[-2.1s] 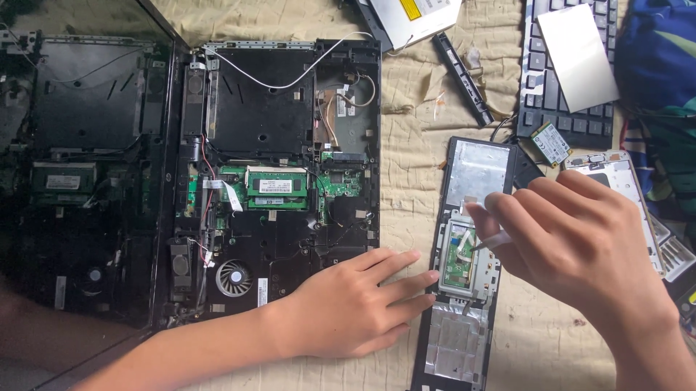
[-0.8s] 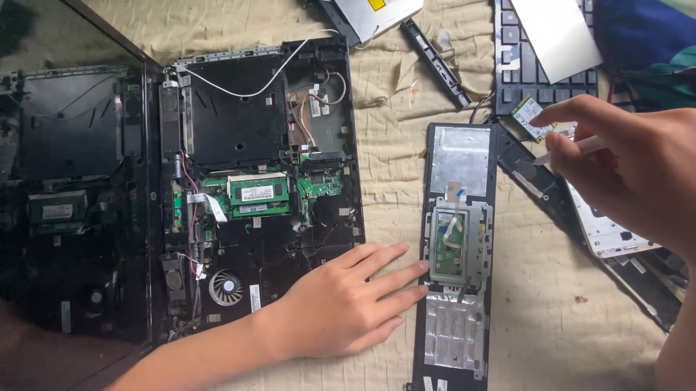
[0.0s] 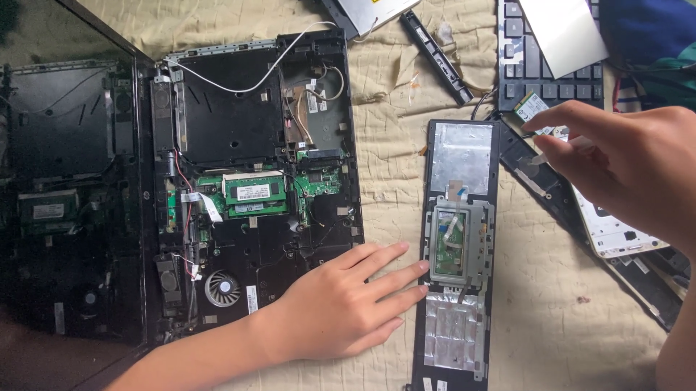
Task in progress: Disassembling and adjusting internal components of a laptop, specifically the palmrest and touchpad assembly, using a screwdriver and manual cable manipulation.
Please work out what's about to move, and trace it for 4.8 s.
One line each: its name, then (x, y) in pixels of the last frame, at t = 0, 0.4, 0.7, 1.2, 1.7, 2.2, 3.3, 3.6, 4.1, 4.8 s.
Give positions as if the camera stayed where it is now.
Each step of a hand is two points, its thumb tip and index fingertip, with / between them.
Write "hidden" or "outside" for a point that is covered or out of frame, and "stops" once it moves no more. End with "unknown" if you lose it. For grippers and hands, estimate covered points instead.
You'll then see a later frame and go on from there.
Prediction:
small white-handled screwdriver: (573, 144) (568, 138) (561, 143) (559, 144) (537, 180) hidden hidden hidden hidden hidden
right hand: (542, 144)/(531, 127) (529, 146)/(525, 129) (525, 148)/(523, 133) (524, 150)/(520, 133) (519, 177)/(478, 117) (495, 181)/(452, 136) (494, 168)/(446, 127) (498, 167)/(448, 122) (504, 165)/(451, 124) (503, 157)/(455, 121)

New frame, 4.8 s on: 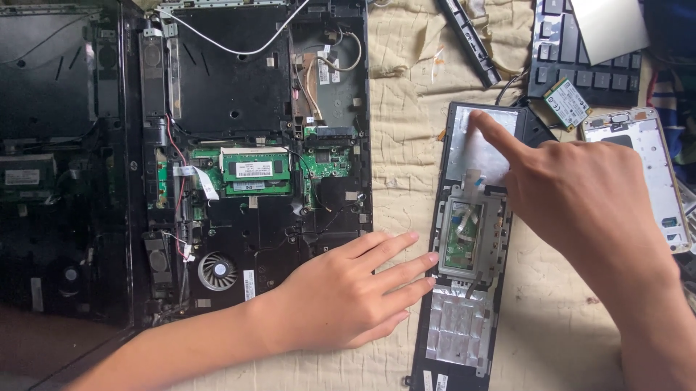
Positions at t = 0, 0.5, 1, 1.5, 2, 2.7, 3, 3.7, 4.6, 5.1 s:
right hand: (534, 151)/(484, 109) (558, 153)/(520, 98) (584, 165)/(553, 132) (553, 201)/(583, 205) (563, 193)/(587, 193) (447, 224)/(474, 148) (448, 237)/(459, 167) (457, 212)/(499, 130) (447, 196)/(467, 115) (438, 198)/(449, 127)

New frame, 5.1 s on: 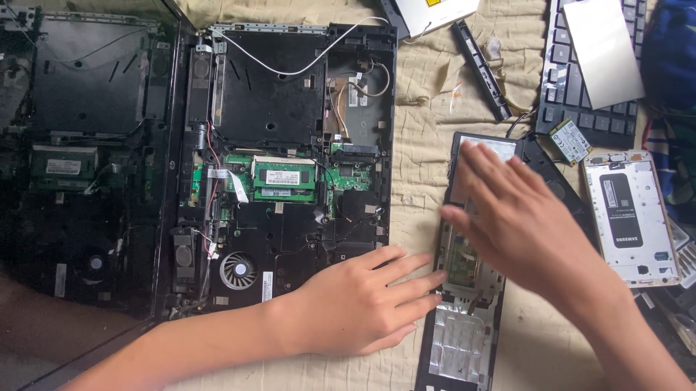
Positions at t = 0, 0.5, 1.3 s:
right hand: (444, 215)/(457, 151) (456, 201)/(463, 146) (491, 195)/(497, 196)

